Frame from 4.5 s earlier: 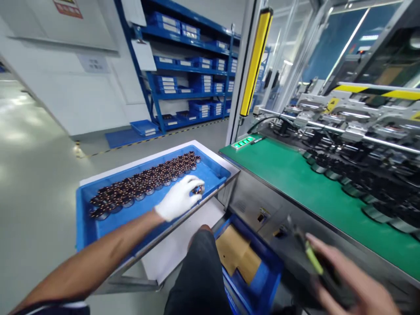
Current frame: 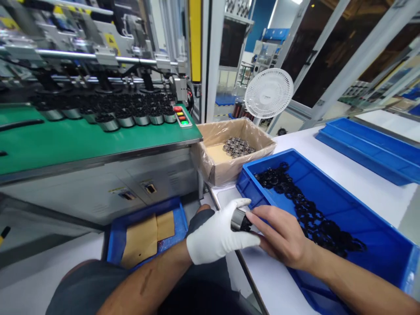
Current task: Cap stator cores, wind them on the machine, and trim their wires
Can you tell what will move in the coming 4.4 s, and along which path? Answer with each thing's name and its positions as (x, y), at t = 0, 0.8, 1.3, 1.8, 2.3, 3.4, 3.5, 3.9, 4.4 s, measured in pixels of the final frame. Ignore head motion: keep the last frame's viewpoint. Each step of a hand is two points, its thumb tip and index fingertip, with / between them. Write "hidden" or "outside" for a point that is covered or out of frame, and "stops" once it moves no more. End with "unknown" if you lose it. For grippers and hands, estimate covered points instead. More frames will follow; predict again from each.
steel stator core: (238, 220) (244, 199) (243, 205) (236, 216) (268, 179) (241, 218) (240, 218) (241, 216) (244, 210)
black plastic end cap: (246, 223) hidden hidden (227, 216) hidden (233, 218) (232, 216) (234, 215) hidden
black plastic end cap: hidden hidden hidden (263, 204) (281, 177) (252, 222) (250, 220) (251, 219) (252, 213)
left hand: (260, 241)/(251, 203) (249, 207)/(248, 186) (247, 202)/(246, 199) (253, 235)/(248, 204) (293, 185)/(277, 174) (267, 244)/(254, 204) (266, 244)/(252, 204) (261, 238)/(250, 203) (251, 218)/(254, 196)
right hand: (256, 236)/(247, 216) (263, 184)/(266, 170) (271, 184)/(273, 181) (275, 197)/(267, 190) (292, 175)/(286, 172) (264, 234)/(257, 216) (262, 230)/(255, 217) (265, 233)/(256, 219) (262, 223)/(253, 213)

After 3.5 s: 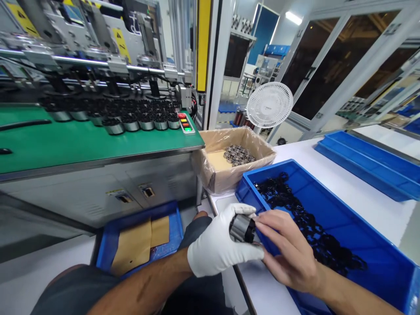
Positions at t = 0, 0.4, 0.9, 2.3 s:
steel stator core: (240, 227) (241, 226) (243, 219) (240, 215)
black plastic end cap: (250, 231) (251, 230) (252, 223) (242, 215)
left hand: (266, 257)/(253, 214) (260, 250)/(251, 213) (251, 229)/(255, 206) (245, 222)/(245, 202)
right hand: (262, 242)/(256, 227) (265, 245)/(256, 230) (262, 234)/(253, 223) (270, 209)/(266, 204)

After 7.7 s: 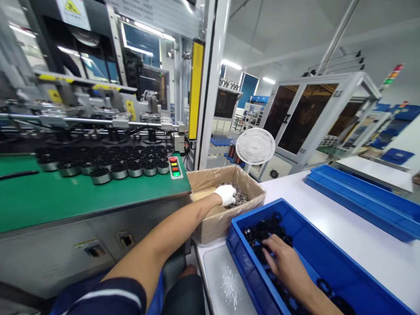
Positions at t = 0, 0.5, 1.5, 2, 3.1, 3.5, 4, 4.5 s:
steel stator core: hidden (243, 261) (235, 292) (232, 288) (220, 284) (220, 289) (232, 300) (229, 300)
black plastic end cap: hidden (260, 279) (242, 304) (243, 299) (214, 289) (208, 290) (221, 300) (219, 300)
left hand: (244, 200)/(241, 197) (248, 285)/(249, 251) outside/(251, 261) outside/(249, 260) outside/(231, 264) outside/(233, 271) outside/(241, 263) outside/(242, 266)
right hand: (267, 250)/(261, 250) (269, 279)/(264, 271) outside/(246, 294) outside/(244, 292) (276, 266)/(278, 260) (273, 244)/(276, 231) outside/(242, 299) outside/(244, 311)

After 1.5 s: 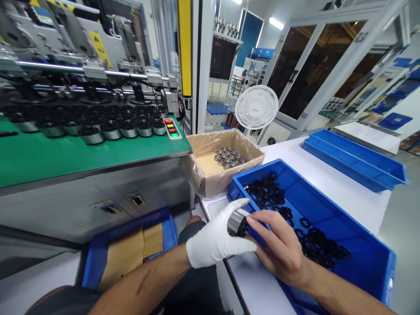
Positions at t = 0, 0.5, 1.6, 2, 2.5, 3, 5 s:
steel stator core: (236, 223) (234, 222) (225, 220) (223, 222) (233, 228) (231, 229) (59, 135)
black plastic end cap: (243, 227) (244, 225) (219, 222) (214, 222) (225, 227) (224, 227) hidden
black plastic end cap: hidden hidden hidden hidden (241, 232) (240, 234) (58, 129)
left hand: (258, 248)/(250, 202) (254, 241)/(248, 202) (244, 240)/(232, 206) (238, 240)/(235, 209) (255, 256)/(242, 204) (254, 256)/(242, 205) (76, 140)/(58, 127)
right hand: (253, 235)/(247, 220) (252, 236)/(245, 220) (267, 210)/(269, 206) (267, 193)/(271, 183) (251, 240)/(244, 223) (254, 245)/(245, 230) unknown

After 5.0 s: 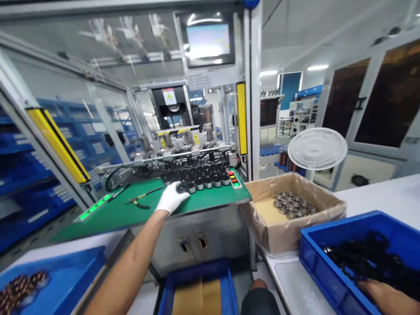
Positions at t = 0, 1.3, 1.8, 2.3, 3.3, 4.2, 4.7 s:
black plastic end cap: hidden hidden hidden hidden (341, 301) (330, 299) (318, 292)

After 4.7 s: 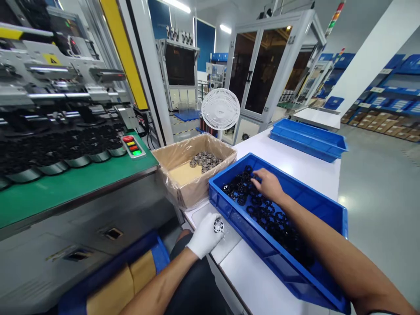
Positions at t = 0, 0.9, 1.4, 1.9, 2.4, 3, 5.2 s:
steel stator core: (218, 226) (207, 227) (212, 227) (211, 230) (208, 231) (209, 230) outside
black plastic end cap: (211, 230) (200, 229) (206, 227) (205, 230) (202, 232) (202, 231) hidden
black plastic end cap: hidden (231, 219) (220, 226) (218, 231) (215, 233) (216, 232) outside
left hand: (224, 233)/(225, 216) (223, 243)/(218, 214) (235, 240)/(219, 210) (234, 248)/(219, 210) (228, 245)/(220, 213) (229, 246)/(219, 211) outside
right hand: (250, 178)/(250, 173) (236, 211)/(232, 211) (232, 235)/(220, 220) (231, 237)/(221, 228) (227, 238)/(217, 228) (227, 237)/(218, 228) (233, 215)/(227, 205)

